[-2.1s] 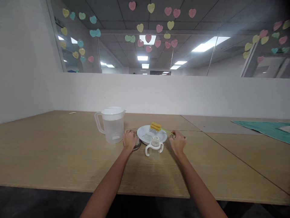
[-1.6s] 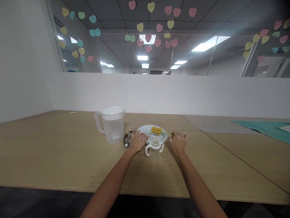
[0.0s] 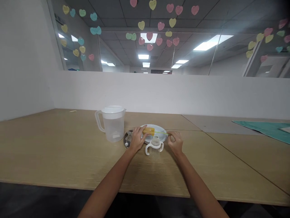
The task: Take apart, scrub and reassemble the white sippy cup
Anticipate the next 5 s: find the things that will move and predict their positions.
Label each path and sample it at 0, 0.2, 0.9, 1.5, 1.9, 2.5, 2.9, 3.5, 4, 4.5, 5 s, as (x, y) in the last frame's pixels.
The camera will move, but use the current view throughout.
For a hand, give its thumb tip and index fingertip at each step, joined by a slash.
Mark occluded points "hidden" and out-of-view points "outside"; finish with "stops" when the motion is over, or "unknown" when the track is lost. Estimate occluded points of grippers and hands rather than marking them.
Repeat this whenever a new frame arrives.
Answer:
yellow sponge brush with green handle: (154, 131) (156, 129) (160, 126) (161, 133) (161, 135) (157, 136) (158, 135) (156, 134) (157, 133) (156, 133) (162, 127)
clear dome cap: (143, 130) (134, 127) (133, 133) stops
white screw collar ring: (156, 138) (156, 138) (156, 138) hidden hidden (148, 137) (147, 137) (145, 129) (148, 130) (149, 130) (135, 131)
left hand: (146, 133)/(146, 126) (137, 127)/(129, 123) (135, 137)/(136, 131) (148, 137)/(150, 137) (148, 136)/(150, 137) (149, 137)/(149, 140) (149, 137)/(148, 136) (145, 130)/(145, 129) (148, 133)/(147, 126) (148, 134)/(148, 125) (135, 132)/(136, 130)
right hand: (170, 136)/(166, 135) (171, 135)/(168, 133) (175, 134)/(172, 132) (176, 136)/(173, 135) (175, 137)/(172, 136) (171, 138)/(167, 138) (173, 137)/(170, 137) (173, 138)/(169, 136) (173, 138)/(170, 137) (171, 138)/(168, 137) (176, 137)/(173, 136)

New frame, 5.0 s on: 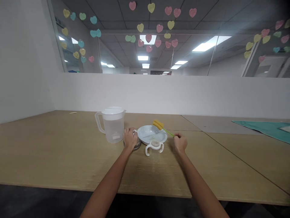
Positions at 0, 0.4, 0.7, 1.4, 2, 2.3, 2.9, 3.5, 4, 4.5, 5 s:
yellow sponge brush with green handle: (162, 128) (161, 132) (162, 133) (157, 135) (158, 134) (160, 132) (158, 135) (159, 132) stops
white screw collar ring: (135, 132) (133, 139) (133, 139) stops
clear silicone nipple: hidden hidden hidden hidden hidden (146, 136) (143, 133) (142, 131) (130, 129) hidden hidden
left hand: (135, 133)/(136, 130) (137, 138)/(136, 138) (135, 135)/(136, 133) (149, 139)/(150, 142) (150, 139)/(151, 140) (149, 137)/(150, 134) (145, 134)/(145, 130) (143, 132)/(144, 127) (132, 129)/(131, 126) (133, 140)/(133, 135) (136, 142)/(135, 141)

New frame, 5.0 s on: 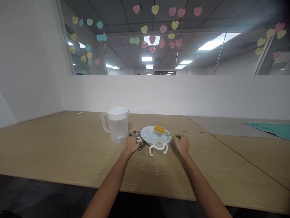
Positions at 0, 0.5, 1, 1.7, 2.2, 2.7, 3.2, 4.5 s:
white screw collar ring: (138, 140) (139, 138) (137, 134) (135, 130) (137, 137) (137, 138) (137, 136) (137, 140)
left hand: (140, 142)/(138, 141) (139, 141)/(139, 138) (136, 138)/(137, 135) (135, 132)/(136, 134) (138, 139)/(136, 138) (138, 139)/(138, 136) (140, 133)/(141, 131) (136, 140)/(138, 137)

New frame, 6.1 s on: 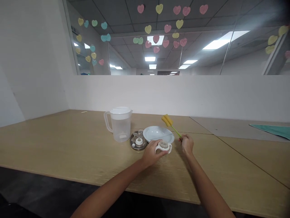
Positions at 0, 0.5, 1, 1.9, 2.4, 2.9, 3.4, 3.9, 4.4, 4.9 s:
yellow sponge brush with green handle: (171, 125) (175, 122) (160, 133) (176, 136) (177, 150) stops
clear sippy cup with white handles: (163, 149) (154, 139) (144, 134) (148, 136) (161, 149) (162, 153) stops
clear straw with disc and white weight: (135, 141) (135, 141) (135, 141) (135, 141) (135, 141) (137, 139) (138, 138) (138, 125) (151, 126) (156, 131)
thin wire straw brush: (162, 136) (162, 136) (162, 136) (162, 136) (162, 136) (162, 136) (164, 136) (168, 137) (173, 136) (171, 131)
left hand: (167, 152)/(163, 141) (162, 147)/(155, 133) (149, 137)/(149, 128) (152, 139)/(147, 128) (164, 154)/(161, 138) (140, 136)/(138, 138) (143, 137)/(138, 141) (141, 129)/(140, 124) (151, 127)/(150, 126) (155, 132)/(157, 130)
right hand: (182, 138)/(181, 138) (184, 133)/(181, 137) (172, 136)/(175, 138) (183, 141)/(184, 143) (175, 144)/(177, 146) (169, 137)/(168, 139) (172, 134)/(170, 134) (177, 132)/(177, 131) (182, 132)/(185, 131) (184, 132)/(186, 129)

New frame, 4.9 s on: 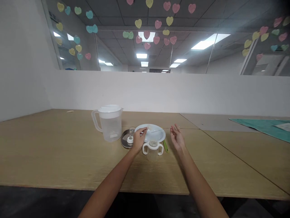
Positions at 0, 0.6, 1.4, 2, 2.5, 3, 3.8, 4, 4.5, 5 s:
clear straw with disc and white weight: (147, 130) (149, 132) (151, 132) (152, 134) (152, 135) (154, 134) (151, 133) (152, 133) (153, 133) (147, 136)
thin wire straw brush: (161, 129) (161, 129) (156, 131) (155, 133) (156, 134) (157, 133) (159, 133) (161, 134) (167, 132) (165, 131)
left hand: (146, 130)/(148, 128) (149, 133)/(151, 132) (149, 133)/(152, 132) (151, 133)/(153, 132) (151, 136)/(153, 136) (155, 137)/(156, 136) (151, 134)/(154, 133) (151, 134)/(154, 133) (152, 135)/(156, 133) (145, 134)/(148, 135)
right hand: (173, 129)/(176, 126) (172, 127)/(174, 126) (159, 132)/(159, 131) (155, 135)/(155, 134) (159, 133)/(157, 137) (158, 133)/(158, 139) (169, 134)/(168, 143) (175, 133)/(172, 142) (186, 129)/(180, 136) (181, 128)/(176, 136)

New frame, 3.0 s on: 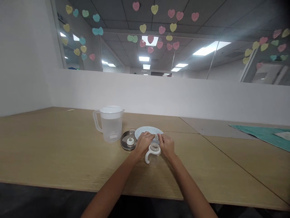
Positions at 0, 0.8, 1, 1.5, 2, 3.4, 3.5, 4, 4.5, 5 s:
clear sippy cup with white handles: (154, 153) (154, 153) (154, 153) (154, 153) (154, 153) (154, 153) (154, 153) (152, 152) (160, 146) (162, 148)
white screw collar ring: (130, 142) (130, 142) (130, 142) (130, 142) (130, 142) (130, 142) (131, 142) (131, 141) (162, 143) (165, 141)
clear silicone nipple: (130, 139) (130, 139) (130, 139) (130, 139) (130, 139) (130, 139) hidden hidden hidden (165, 142)
clear straw with disc and white weight: (155, 137) (152, 136) (152, 136) (154, 136) (147, 138) (155, 151) (155, 151) hidden hidden hidden
thin wire straw brush: (158, 135) (160, 136) (162, 137) (168, 135) (166, 134) (158, 138) (155, 138) (148, 137) stops
left hand: (155, 139)/(157, 138) (152, 136)/(155, 135) (151, 136)/(155, 135) (153, 137)/(157, 135) (145, 136)/(148, 137) (147, 138)/(153, 139) (139, 135)/(144, 136) (133, 138)/(133, 136) (161, 146)/(166, 145) (165, 150)/(170, 150)
right hand: (159, 135)/(159, 142) (170, 137)/(169, 146) (175, 136)/(172, 145) (186, 133)/(180, 140) (182, 131)/(176, 140) (166, 134)/(166, 137) (168, 133)/(167, 137) (150, 149)/(149, 142) (158, 145)/(162, 135) (161, 142)/(166, 136)

